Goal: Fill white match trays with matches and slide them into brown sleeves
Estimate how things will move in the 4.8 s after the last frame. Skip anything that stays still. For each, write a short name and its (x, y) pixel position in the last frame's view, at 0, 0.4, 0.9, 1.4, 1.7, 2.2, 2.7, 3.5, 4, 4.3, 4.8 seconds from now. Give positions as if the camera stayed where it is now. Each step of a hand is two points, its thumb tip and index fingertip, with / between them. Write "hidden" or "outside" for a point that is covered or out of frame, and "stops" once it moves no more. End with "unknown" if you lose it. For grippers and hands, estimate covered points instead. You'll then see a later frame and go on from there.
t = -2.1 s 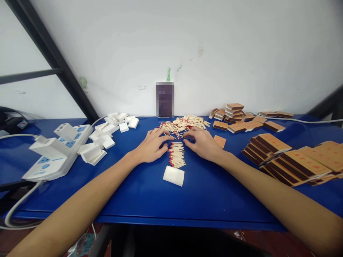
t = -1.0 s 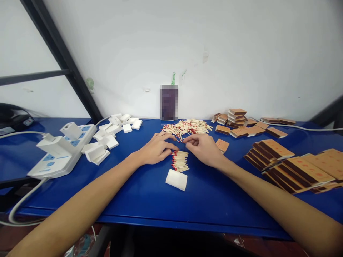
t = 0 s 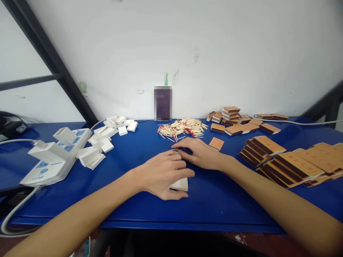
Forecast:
white match tray: (180, 184) (176, 184) (172, 173) (169, 172) (168, 171) (168, 169) (168, 172) (169, 172) (171, 174) stops
bunch of red-tipped matches: hidden hidden (173, 158) (174, 158) (176, 156) (170, 163) (168, 171) (168, 172) (171, 173) stops
left hand: (187, 195)/(192, 176) (180, 196)/(175, 178) (173, 183)/(165, 163) (175, 186)/(167, 166) (173, 184)/(160, 164) (174, 182)/(164, 161) (176, 189)/(163, 168) (178, 190)/(167, 170) (180, 190)/(167, 172) (177, 162)/(168, 165) (169, 167)/(155, 164)
right hand: (178, 153)/(170, 150) (179, 176)/(169, 152) (175, 159)/(169, 159) (177, 155)/(170, 156) (180, 152)/(173, 152) (175, 167)/(170, 167) (171, 175)/(166, 176) (173, 178)/(172, 179) (176, 177)/(175, 178) (178, 165)/(179, 169) (181, 175)/(176, 173)

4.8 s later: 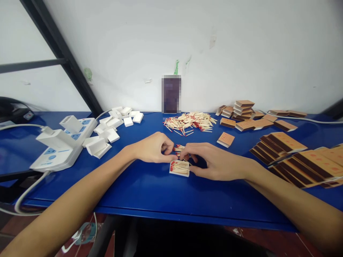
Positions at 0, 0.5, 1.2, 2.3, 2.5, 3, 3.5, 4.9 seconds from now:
white match tray: (180, 168) (176, 165) (178, 164) (178, 160) stops
bunch of red-tipped matches: (180, 168) (176, 164) (178, 163) (178, 159) stops
left hand: (177, 159)/(162, 155) (176, 173)/(167, 163) (176, 171)/(169, 163) (175, 165)/(170, 158) (176, 166)/(171, 159) (178, 165)/(173, 153) (165, 159)/(163, 161) (174, 162)/(171, 161)
right hand: (189, 167)/(184, 165) (185, 164)/(183, 169) (184, 159)/(182, 158) (183, 159)/(178, 159) (180, 160)/(175, 161) (188, 158)/(181, 154) (185, 160)/(183, 163) (192, 158)/(194, 162)

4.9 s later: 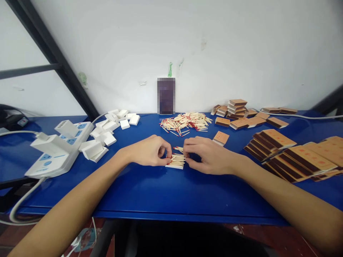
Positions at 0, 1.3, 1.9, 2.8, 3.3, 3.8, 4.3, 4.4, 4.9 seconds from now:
left hand: (170, 163)/(167, 162) (173, 159)/(173, 162) (173, 161)/(174, 163) (176, 152)/(175, 148) (176, 150)/(180, 149) (179, 152)/(179, 150) (177, 148)/(177, 148) (177, 146)/(176, 148) (172, 141)/(176, 144)
right hand: (188, 158)/(190, 162) (181, 160)/(182, 162) (181, 159)/(181, 160) (186, 148)/(181, 150) (188, 148)/(190, 153) (196, 144)/(193, 145) (190, 144)/(184, 143) (188, 148)/(182, 143) (182, 147)/(179, 149)

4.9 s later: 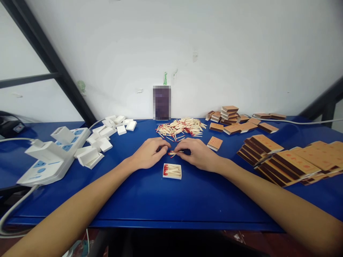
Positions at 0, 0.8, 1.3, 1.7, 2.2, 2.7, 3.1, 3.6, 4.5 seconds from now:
small bunch of red-tipped matches: (173, 153) (175, 154) (176, 153) (176, 166) hidden hidden hidden hidden hidden
left hand: (168, 147)/(171, 150) (171, 154)/(170, 154) (172, 155)/(169, 157) (167, 160)/(169, 158) (167, 154)/(164, 156) (173, 179)/(167, 165) (172, 183)/(166, 168) stops
right hand: (177, 153)/(174, 155) (177, 154)/(173, 155) (177, 155)/(173, 156) (179, 168)/(172, 172) (182, 165)/(176, 167) (180, 168)/(177, 165) (176, 167)/(178, 169) (176, 166)/(180, 168) (181, 167)/(183, 169)

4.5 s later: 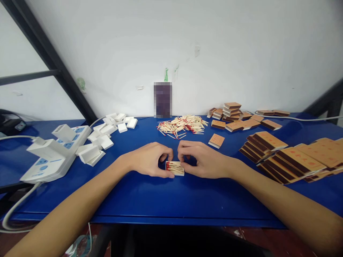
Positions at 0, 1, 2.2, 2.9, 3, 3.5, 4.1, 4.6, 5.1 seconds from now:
white match tray: (175, 168) (177, 165) (177, 158) (175, 155) (175, 155) (175, 154) hidden hidden hidden
bunch of red-tipped matches: (175, 168) (177, 164) (177, 157) (175, 154) (175, 154) (175, 153) hidden hidden hidden
brown matchbox sleeve: (217, 141) (214, 142) (202, 150) (194, 154) (192, 154) (189, 155) (182, 156) (184, 158) (201, 157)
left hand: (175, 178)/(167, 165) (175, 173)/(171, 162) (180, 166)/(184, 154) (174, 162)/(177, 151) (174, 161)/(175, 151) (175, 160)/(178, 152) (179, 166)/(184, 145) (174, 146)/(177, 143) (174, 149)/(176, 151)
right hand: (183, 164)/(185, 166) (214, 141)/(210, 138) (196, 156)/(190, 152) (198, 159)/(193, 155) (194, 160)/(194, 156) (188, 161)/(188, 156) (180, 163)/(180, 155) (179, 163)/(179, 157) (214, 154)/(215, 153)

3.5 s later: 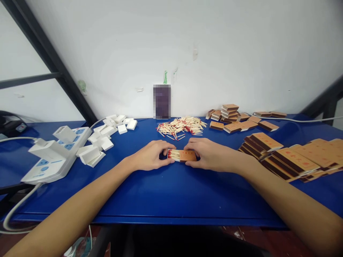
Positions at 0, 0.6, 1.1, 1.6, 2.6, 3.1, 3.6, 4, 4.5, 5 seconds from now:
brown matchbox sleeve: (188, 156) (181, 156) (183, 159) (200, 157) (236, 154) stops
white match tray: (131, 125) (131, 125) (131, 125) (131, 125) (131, 125) (139, 127) (139, 127) (141, 129) (166, 156) (173, 167)
brown matchbox sleeve: (268, 126) (268, 126) (268, 126) (268, 126) (222, 131) (199, 134) (199, 147) (206, 145) stops
small bunch of red-tipped matches: hidden hidden hidden hidden hidden hidden hidden hidden (191, 130) (177, 146)
left hand: (175, 161)/(177, 153) (178, 167)/(183, 146) (173, 147)/(177, 144) (173, 150)/(175, 152) (153, 132)/(154, 126) (141, 133)/(145, 129) (139, 131)/(142, 122) (141, 131)/(142, 124) (164, 152)/(167, 153) (174, 163)/(176, 164)
right hand: (187, 162)/(187, 156) (179, 163)/(179, 156) (178, 164)/(178, 157) (212, 154)/(213, 153) unknown

